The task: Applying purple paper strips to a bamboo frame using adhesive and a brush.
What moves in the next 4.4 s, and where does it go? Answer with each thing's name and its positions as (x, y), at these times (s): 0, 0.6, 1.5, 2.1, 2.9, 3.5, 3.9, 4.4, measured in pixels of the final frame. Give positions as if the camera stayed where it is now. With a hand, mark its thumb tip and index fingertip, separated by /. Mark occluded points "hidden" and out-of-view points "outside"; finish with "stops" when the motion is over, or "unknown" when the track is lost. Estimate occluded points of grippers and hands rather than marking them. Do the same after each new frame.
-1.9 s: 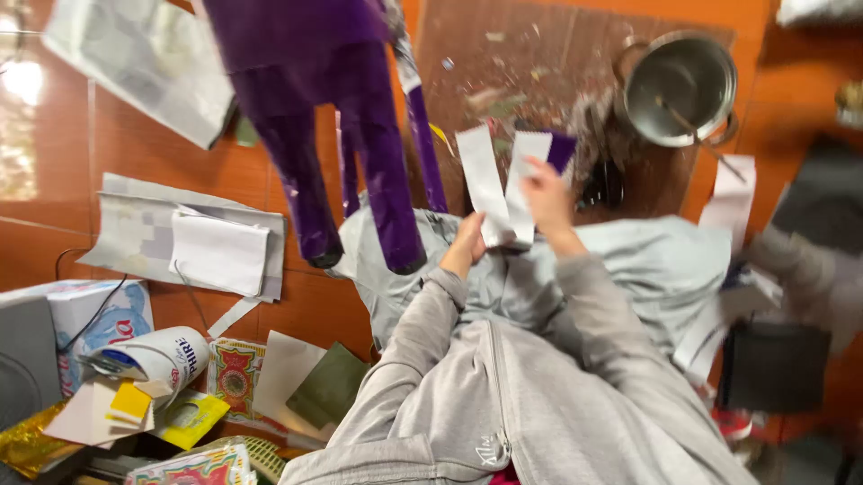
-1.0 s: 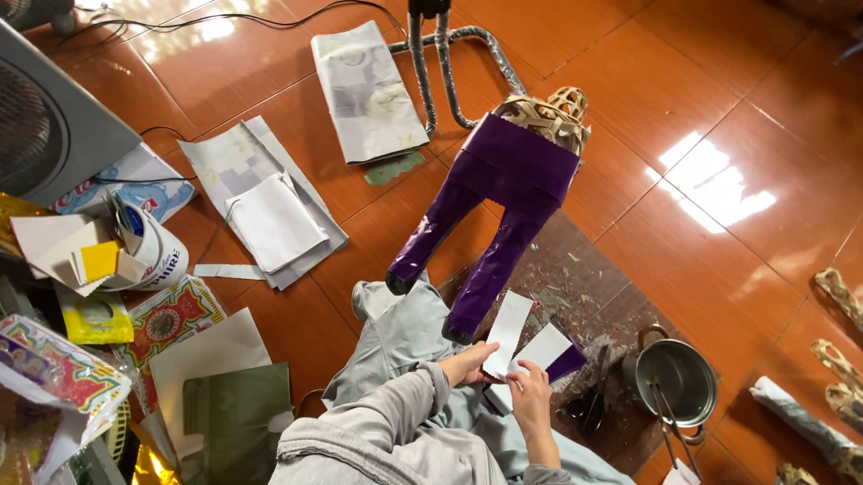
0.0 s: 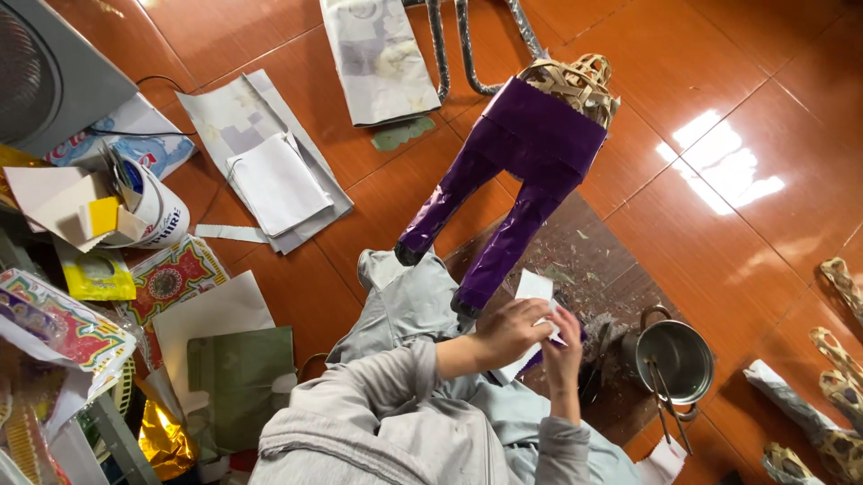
bamboo horse frame with purple paper: (533, 148) (533, 148) (522, 148) (517, 148) (520, 145) (534, 135) (543, 136) (506, 124)
purple paper strip with white back: (530, 321) (546, 173) (561, 108) (548, 111) (545, 116) hidden hidden hidden
left hand: (541, 331)/(547, 327) (477, 138)/(479, 128) (497, 73)/(518, 54) (493, 101)/(505, 92) (480, 101)/(498, 114) (449, 192)/(455, 169) (453, 213)/(464, 178) (453, 208)/(460, 188)
right hand: (537, 330)/(545, 313) (624, 205)/(624, 196) (606, 144)/(612, 131) (594, 158)/(603, 133) (588, 163)/(599, 139) (500, 245)/(508, 222) (485, 253)/(500, 226) (477, 259)/(496, 227)

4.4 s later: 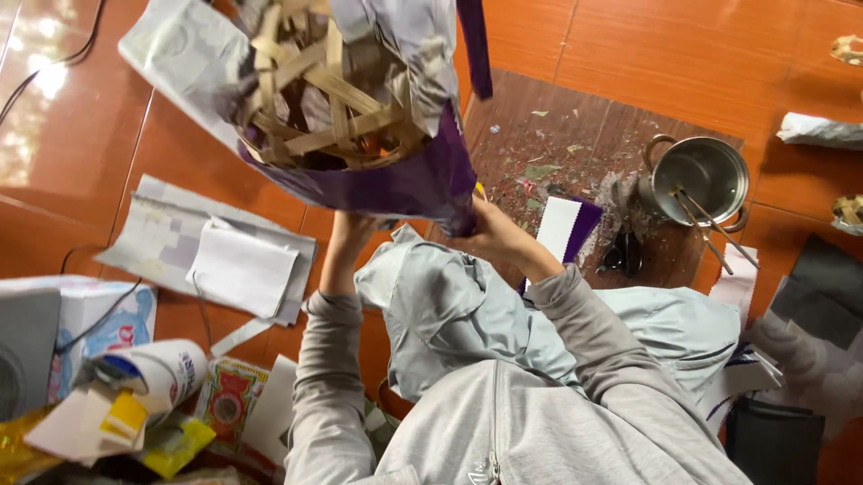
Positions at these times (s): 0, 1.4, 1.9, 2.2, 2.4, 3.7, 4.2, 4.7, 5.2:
bamboo horse frame with purple paper: (357, 108) (611, 77) (528, 135) stops
wooden glue brush: (701, 232) (701, 232) (701, 232) (689, 212) (670, 217) (546, 232) (569, 232) (545, 300) (616, 265)
purple paper strip with white back: (556, 232) (556, 232) (556, 232) (547, 247) (542, 256) (537, 244) (534, 246) (531, 239) (527, 235)
left hand: (392, 206)/(382, 180) (512, 117)/(514, 112) (493, 192)/(484, 189) (534, 289)/(515, 277) (517, 282)/(499, 275) (521, 285)/(523, 282) (517, 284)/(525, 283) (513, 245)/(526, 244) (504, 240)/(523, 238)
right hand: (447, 246)/(440, 200) (543, 195)/(541, 180) (577, 216)/(590, 195) (685, 233)/(684, 225) (686, 252)/(681, 239) (568, 273)/(558, 253) (583, 280)/(579, 255) (567, 346)/(562, 327) (594, 349)/(585, 328)

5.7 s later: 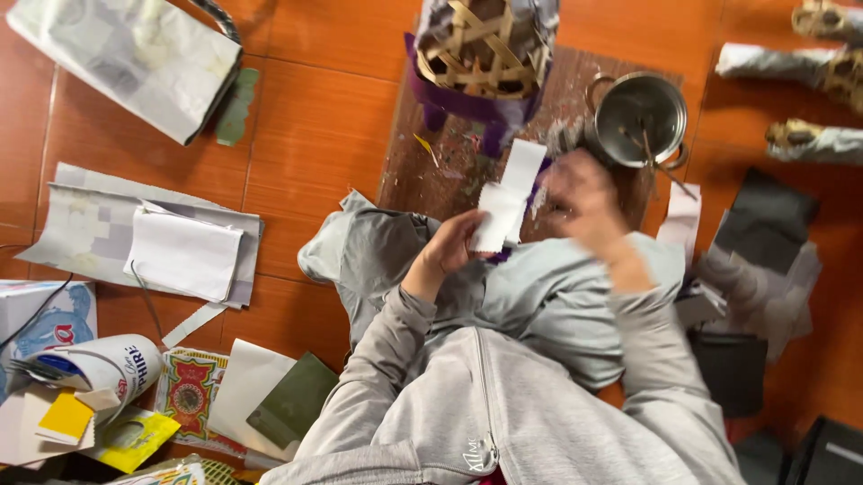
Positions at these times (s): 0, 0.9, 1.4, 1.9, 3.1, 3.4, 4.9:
bamboo horse frame with purple paper: (481, 57) (481, 57) (481, 57) (481, 57) (496, 18) (489, 28) outside
purple paper strip with white back: (496, 218) (431, 200) (451, 199) (479, 123) (477, 125) (473, 121) hidden
left hand: (478, 211)/(494, 215) (399, 154)/(402, 145) (402, 163)/(413, 155) (377, 62)/(391, 50) (402, 57)/(417, 36) (389, 52)/(386, 29) (445, 155)/(427, 121)
right hand: (549, 222)/(546, 182) (521, 215)/(527, 181) (502, 209)/(501, 193) (547, 101)/(536, 104) (550, 92)/(546, 45) (559, 84)/(563, 43) (480, 185)/(488, 167)

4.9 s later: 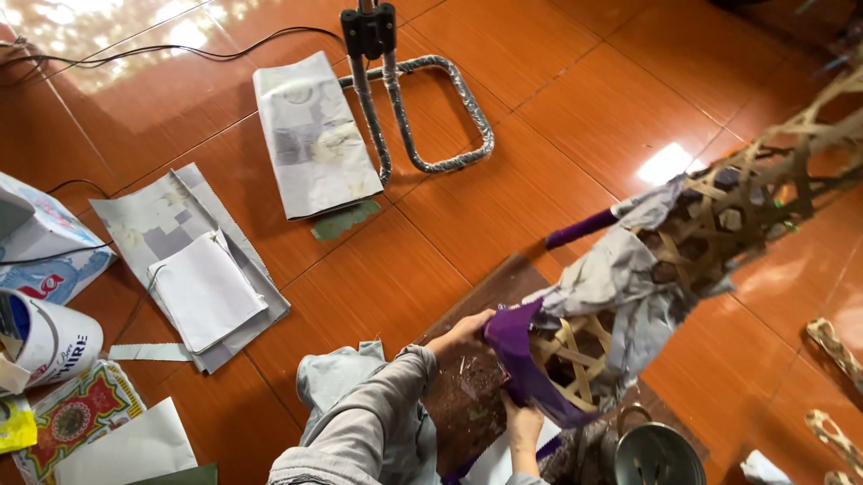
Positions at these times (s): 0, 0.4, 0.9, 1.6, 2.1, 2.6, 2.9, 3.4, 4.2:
bamboo horse frame with purple paper: (627, 296) (639, 314) (627, 321) (616, 298) stops
wooden glue brush: (647, 484) (647, 484) (647, 484) (647, 484) (647, 484) (647, 484) (658, 442) (623, 426) (524, 409)
purple paper strip with white back: (539, 438) (539, 438) (539, 438) (539, 438) (566, 394) (567, 425) (570, 403) (548, 383) (539, 384)
left hand: (500, 351)/(505, 318) (489, 370)/(502, 354) (496, 352)/(502, 341) (480, 362)/(466, 338) (480, 406)/(480, 417) (481, 406)/(476, 400) (481, 397)/(481, 391) (470, 389)/(467, 390) (468, 414)/(472, 420)
right hand: (502, 393)/(517, 385) (518, 390)/(534, 383) (513, 395)/(530, 389) (516, 398)/(540, 390) (492, 428)/(497, 427) (552, 425)/(564, 419) (643, 476)/(654, 463) (600, 461)/(597, 457) (512, 463)/(516, 442)

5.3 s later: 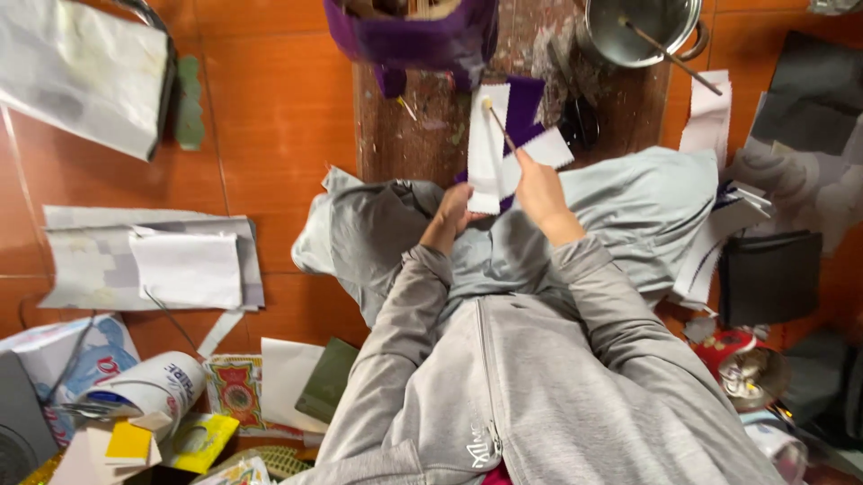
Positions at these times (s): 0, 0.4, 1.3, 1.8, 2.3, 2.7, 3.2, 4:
bamboo horse frame with purple paper: (411, 30) (411, 30) (411, 30) (411, 30) (411, 30) (411, 30) (411, 30) outside
wooden glue brush: (502, 129) (541, 115) (642, 54) stops
purple paper strip with white back: (487, 148) (489, 151) (480, 179) (431, 137) (403, 32) (425, 1) outside outside
left hand: (474, 185)/(486, 184) (473, 186)/(486, 185) (481, 192)/(459, 152) (350, 145)/(334, 135) (274, 21)/(283, 15) outside outside outside
right hand: (529, 170)/(521, 148) (556, 153)/(550, 132) (495, 172)/(490, 158) (508, 142)/(507, 125) (525, 2)/(508, 14) outside/(499, 3) outside/(493, 10) outside

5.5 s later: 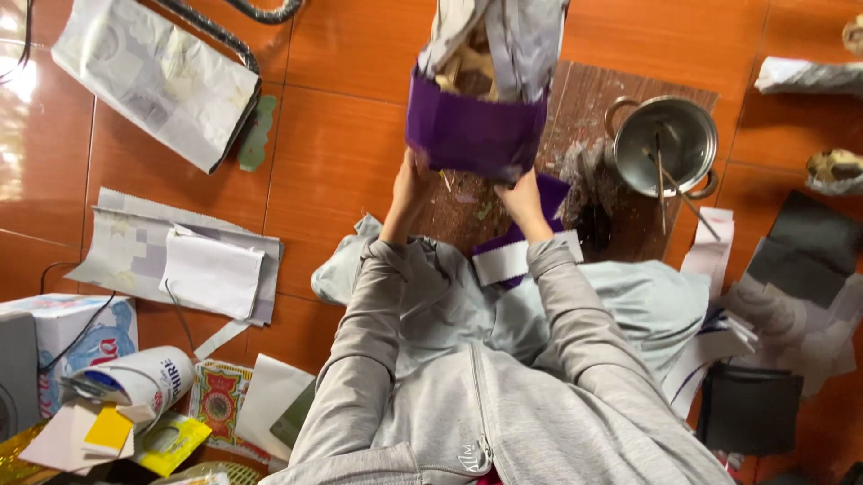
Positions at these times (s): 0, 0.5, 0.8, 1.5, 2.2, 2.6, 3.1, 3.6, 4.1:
bamboo horse frame with purple paper: (485, 81) (506, 50) (506, 98) (490, 102) stops
wooden glue brush: (661, 183) (661, 183) (661, 183) (661, 183) (640, 170) (524, 224) (492, 215) (506, 277) (518, 280)
purple paper strip with white back: (512, 260) (512, 260) (512, 260) (537, 245) (512, 224) (486, 222) (482, 224) (485, 210) (483, 213)
left hand: (437, 169)/(417, 137) (442, 162)/(433, 143) (443, 174)/(435, 155) (505, 265)/(494, 247) (500, 249)/(496, 250) (490, 251)/(493, 246) (488, 252)/(496, 245) (478, 233)/(490, 230) (477, 234)/(489, 231)
right hand: (494, 182)/(512, 153) (489, 189)/(501, 166) (493, 201)/(500, 180) (581, 205)/(582, 194) (647, 216)/(639, 209) (553, 259)/(545, 246) (520, 248)/(507, 231) (542, 317)/(531, 302) (560, 326)/(547, 306)

